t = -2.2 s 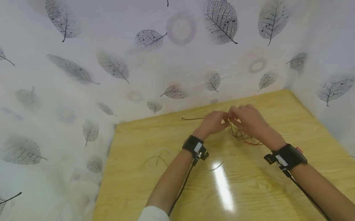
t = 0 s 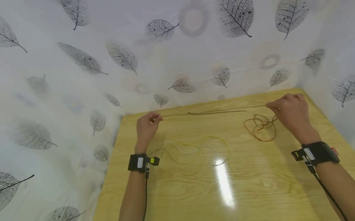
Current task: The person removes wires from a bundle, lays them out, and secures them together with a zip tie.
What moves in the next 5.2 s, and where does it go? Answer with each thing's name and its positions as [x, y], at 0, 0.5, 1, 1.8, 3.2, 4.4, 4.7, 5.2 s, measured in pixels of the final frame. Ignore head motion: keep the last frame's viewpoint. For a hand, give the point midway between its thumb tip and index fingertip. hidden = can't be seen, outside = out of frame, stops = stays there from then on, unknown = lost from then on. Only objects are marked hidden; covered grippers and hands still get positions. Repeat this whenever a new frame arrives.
brown wire: [214, 110] [202, 116] [189, 143] [187, 139] [202, 128] stops
dark green wire: [262, 125] [262, 125] [262, 125] [262, 125] [260, 126] [253, 127] [253, 127] [247, 111]
left hand: [161, 117] [147, 127] [144, 139] [146, 140] [174, 121] [238, 117] [239, 117] [208, 120]
right hand: [269, 105] [257, 106] [234, 132] [227, 141] [259, 118] [245, 113] [246, 112] [253, 109]

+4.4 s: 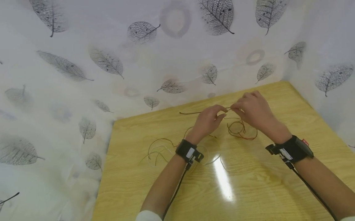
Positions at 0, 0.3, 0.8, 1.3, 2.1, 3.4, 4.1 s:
dark green wire: [237, 124] [237, 124] [233, 109] [201, 118] [184, 140] [185, 152] [183, 153]
left hand: [226, 114] [227, 115] [197, 120] [158, 132] [143, 147] [151, 151] [163, 134]
right hand: [233, 110] [233, 108] [240, 105] [236, 110] [223, 132] [223, 133] [252, 120]

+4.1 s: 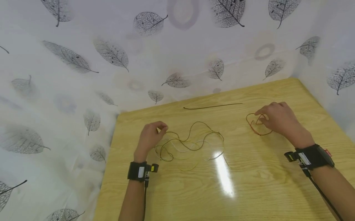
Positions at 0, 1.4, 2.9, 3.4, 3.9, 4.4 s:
red wire: [257, 125] [234, 102] [183, 131] [186, 139] stops
left hand: [167, 129] [218, 103] [145, 144] [150, 144] [154, 143] [156, 140]
right hand: [259, 118] [245, 105] [230, 123] [226, 132] [220, 132] [218, 130]

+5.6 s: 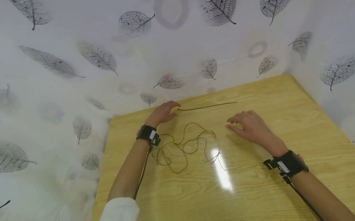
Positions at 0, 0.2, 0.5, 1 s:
black zip tie: [208, 106] [208, 106] [208, 106] [201, 101]

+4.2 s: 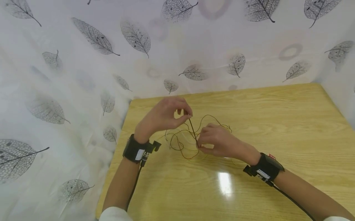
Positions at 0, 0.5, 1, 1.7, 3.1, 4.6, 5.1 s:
black zip tie: [196, 138] [197, 145] [196, 143] [195, 143] [197, 145] [197, 149] [197, 149]
brown wire: [202, 120] [202, 120] [202, 120] [201, 114] hidden [206, 133] [205, 130]
dark green wire: [181, 144] [181, 144] [181, 144] [181, 144] [203, 135] [202, 136] [201, 132]
red wire: [192, 157] [192, 157] [192, 157] [192, 157] [200, 147] [200, 150] [199, 146]
right hand: [199, 149] [200, 156] [200, 151] [201, 118] [203, 136] [200, 133] [199, 132]

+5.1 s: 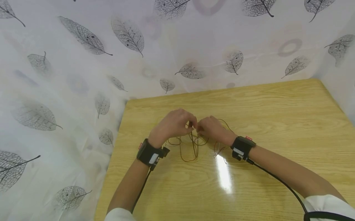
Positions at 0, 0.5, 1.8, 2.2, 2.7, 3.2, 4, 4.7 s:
left hand: [193, 129] [193, 130] [194, 135] stops
right hand: [197, 132] [197, 134] [194, 142] [196, 142] [206, 125] [203, 122] stops

